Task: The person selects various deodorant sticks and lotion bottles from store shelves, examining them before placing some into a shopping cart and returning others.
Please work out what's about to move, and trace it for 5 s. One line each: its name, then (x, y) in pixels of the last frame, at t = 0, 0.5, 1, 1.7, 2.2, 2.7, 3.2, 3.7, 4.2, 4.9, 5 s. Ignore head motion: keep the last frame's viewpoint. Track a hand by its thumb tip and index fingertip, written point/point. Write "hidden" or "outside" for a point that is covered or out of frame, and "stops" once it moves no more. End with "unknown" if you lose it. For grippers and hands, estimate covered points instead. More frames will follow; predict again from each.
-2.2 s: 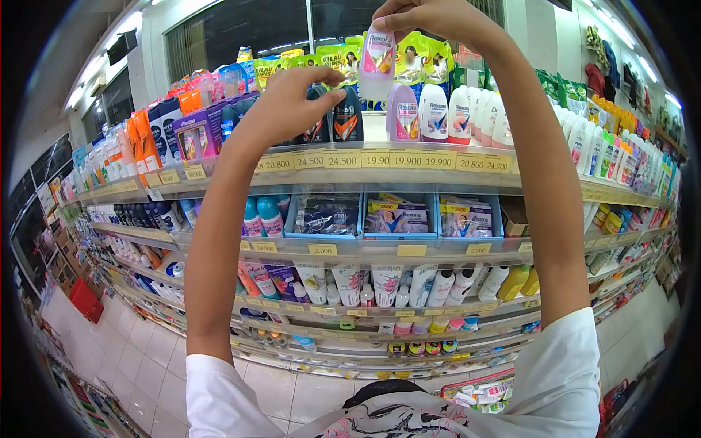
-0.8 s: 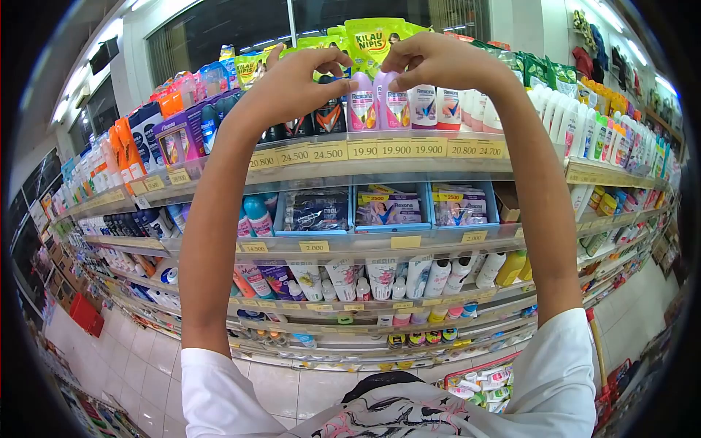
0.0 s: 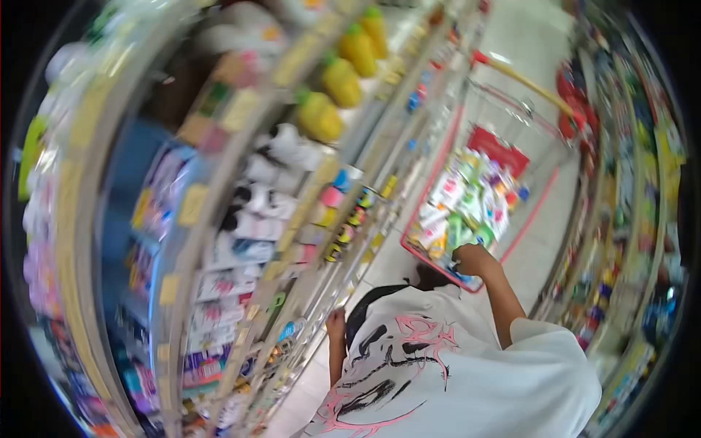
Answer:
white Rexona roll-on with purple cap: hidden (492, 179) (485, 171) (338, 255) hidden (31, 241) (39, 245) stops
white Dove roll-on with blue cap: (519, 195) (519, 195) (519, 195) (519, 195) (519, 195) (519, 195) (519, 195) (519, 195) (519, 195) (515, 175) (493, 166)
left hand: (340, 308)/(340, 304) (354, 340)/(355, 337) (375, 308)/(375, 306) (355, 283)/(319, 255) (298, 315)/(269, 297) (298, 322)/(276, 305) (300, 317)/(280, 299) (318, 304)/(308, 286) (364, 264)/(363, 246) (392, 243)/(389, 230) (391, 234)/(389, 220)
right hand: (451, 262)/(452, 252) (473, 179)/(488, 176) (476, 175)/(480, 176) (333, 251)/(320, 229) unknown

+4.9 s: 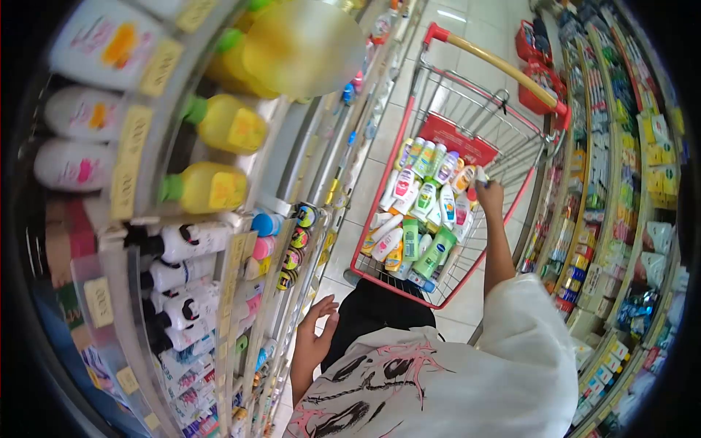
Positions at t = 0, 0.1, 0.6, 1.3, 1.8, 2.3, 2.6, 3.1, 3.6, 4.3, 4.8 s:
white Dove roll-on with blue cap: (481, 178) (456, 182) (223, 379) hidden hidden hidden hidden hidden hidden hidden hidden
left hand: (336, 316)/(331, 298) (332, 315)/(327, 295) (239, 392)/(215, 362) (248, 433)/(242, 413) (256, 433)/(250, 416) (260, 433)/(253, 416) (262, 432)/(257, 413) (262, 431)/(261, 413) stops
right hand: (478, 182)/(481, 185) (465, 191)/(455, 190) (230, 412)/(198, 373) unknown

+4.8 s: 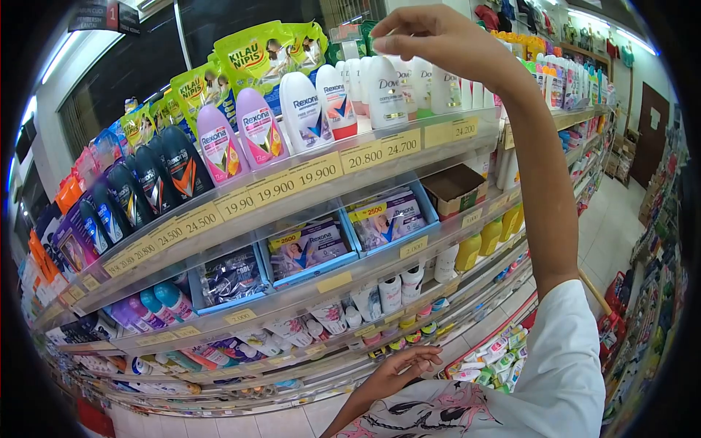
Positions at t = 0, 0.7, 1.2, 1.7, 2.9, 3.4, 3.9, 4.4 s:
white Rexona roll-on with coral cap: hidden hidden hidden (516, 373) (483, 310) (481, 254) (513, 101) (490, 11)
left hand: (426, 365)/(438, 351) (446, 357)/(455, 350) (469, 344)/(474, 339) (457, 353)/(455, 354) (495, 320)/(489, 305) (491, 270)/(472, 238) (442, 284)/(455, 262) (434, 302)/(444, 288)
right hand: (384, 54)/(380, 43) (492, 310)/(503, 295) (504, 372)/(508, 370) (513, 377)/(517, 376) (493, 333)/(491, 318) (496, 237)/(482, 217) (527, 74)/(509, 48) outside

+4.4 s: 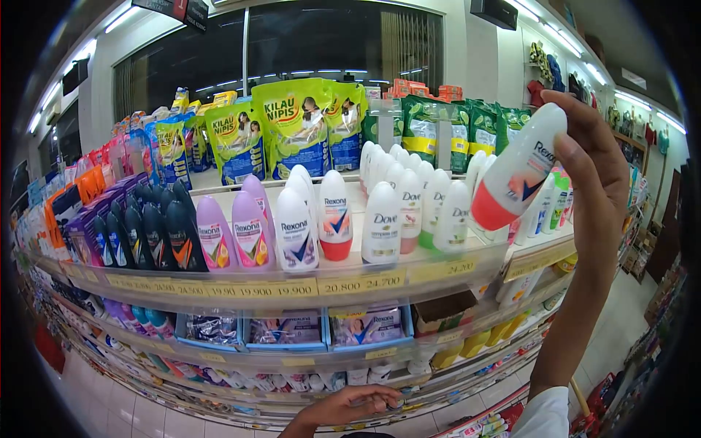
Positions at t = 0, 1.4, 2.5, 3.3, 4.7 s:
white Rexona roll-on with coral cap: (519, 168) (347, 235) hidden hidden hidden
left hand: (381, 405)/(397, 395) (374, 419)/(388, 408) outside outside outside
right hand: (567, 140)/(551, 98) (400, 184)/(392, 157) outside outside outside

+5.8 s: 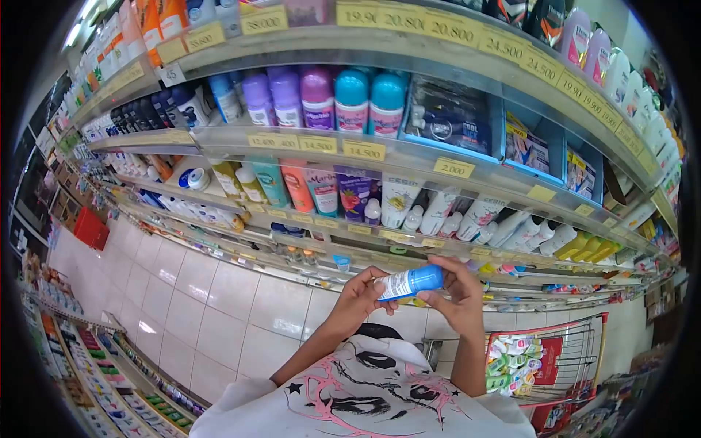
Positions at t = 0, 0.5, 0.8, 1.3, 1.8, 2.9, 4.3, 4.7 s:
blue roll-on deodorant with white label: (410, 284) (192, 213) (154, 178) (164, 124) (175, 125) (172, 126) (186, 92) (186, 92)
left hand: (381, 286)/(391, 281) (264, 240)/(249, 199) (208, 201)/(196, 175) (254, 254)/(244, 231) (279, 277)/(277, 259) (293, 288)/(295, 274) (212, 109)/(218, 81) (216, 113)/(229, 80)
right hand: (422, 296)/(435, 257) (239, 203)/(247, 146) (176, 158)/(175, 118) (175, 111)/(174, 86) (182, 114)/(200, 92) (184, 112)/(198, 89) (429, 374)/(430, 375) (408, 370)/(411, 372)

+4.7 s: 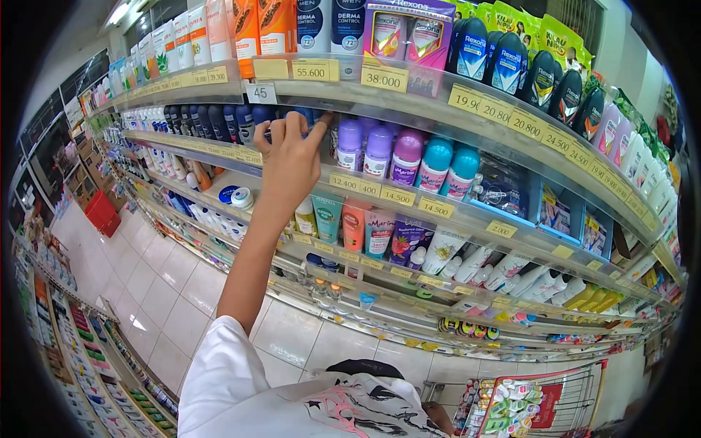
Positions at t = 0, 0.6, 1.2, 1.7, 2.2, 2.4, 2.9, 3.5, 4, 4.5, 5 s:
left hand: (308, 145)/(328, 118) (315, 148)/(329, 123) (326, 144)/(321, 130) (319, 135)/(317, 121) (329, 136)/(327, 121) (334, 135)/(330, 119) (326, 133)/(321, 120) (328, 135)/(320, 123) (315, 257)/(311, 264) (319, 377)/(315, 377) (395, 371)/(397, 371)
right hand: (418, 406)/(420, 408) (420, 401)/(423, 402) (421, 402)/(420, 403) (418, 401)/(418, 402) (414, 402)/(418, 403) (414, 402)/(419, 402) (413, 402)/(417, 403) (412, 404)/(415, 404) (412, 416)/(413, 422) (456, 428)/(461, 426) (499, 417)/(508, 424)

